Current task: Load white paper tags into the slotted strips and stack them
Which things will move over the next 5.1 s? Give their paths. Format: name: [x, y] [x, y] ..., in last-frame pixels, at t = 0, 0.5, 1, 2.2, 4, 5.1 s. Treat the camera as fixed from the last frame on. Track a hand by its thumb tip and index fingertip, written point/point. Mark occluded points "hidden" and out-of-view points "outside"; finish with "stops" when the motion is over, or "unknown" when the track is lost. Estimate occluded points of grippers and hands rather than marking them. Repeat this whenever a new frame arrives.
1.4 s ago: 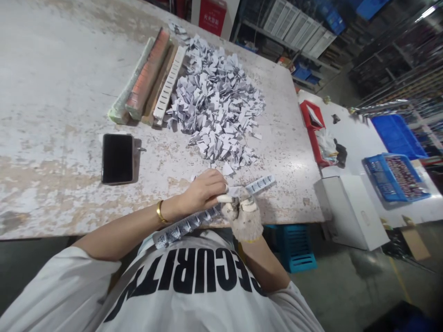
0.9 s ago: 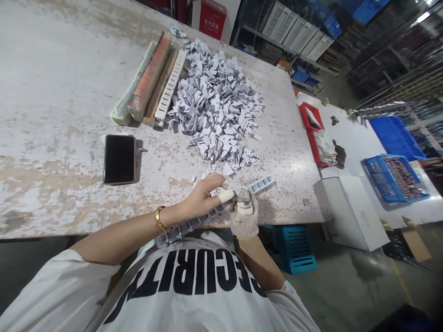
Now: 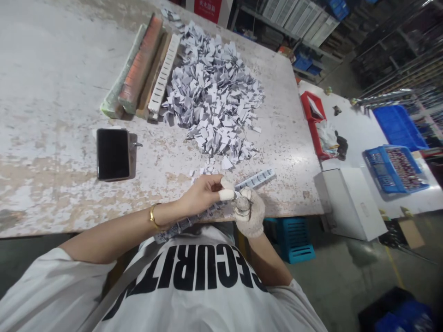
long gray slotted strip: [215, 207] [216, 205] [215, 204] [202, 212] stops
white paper tag: hidden hidden hidden [229, 178] [236, 183] [238, 191]
left hand: [239, 197]/[232, 197] [222, 193]/[219, 189] [217, 187]/[219, 185] [227, 190]/[226, 172] [238, 187]/[226, 189] [239, 194]/[231, 193]
right hand: [238, 198]/[237, 196] [241, 193]/[241, 196] [237, 191]/[235, 190] [243, 167]/[239, 171] unknown

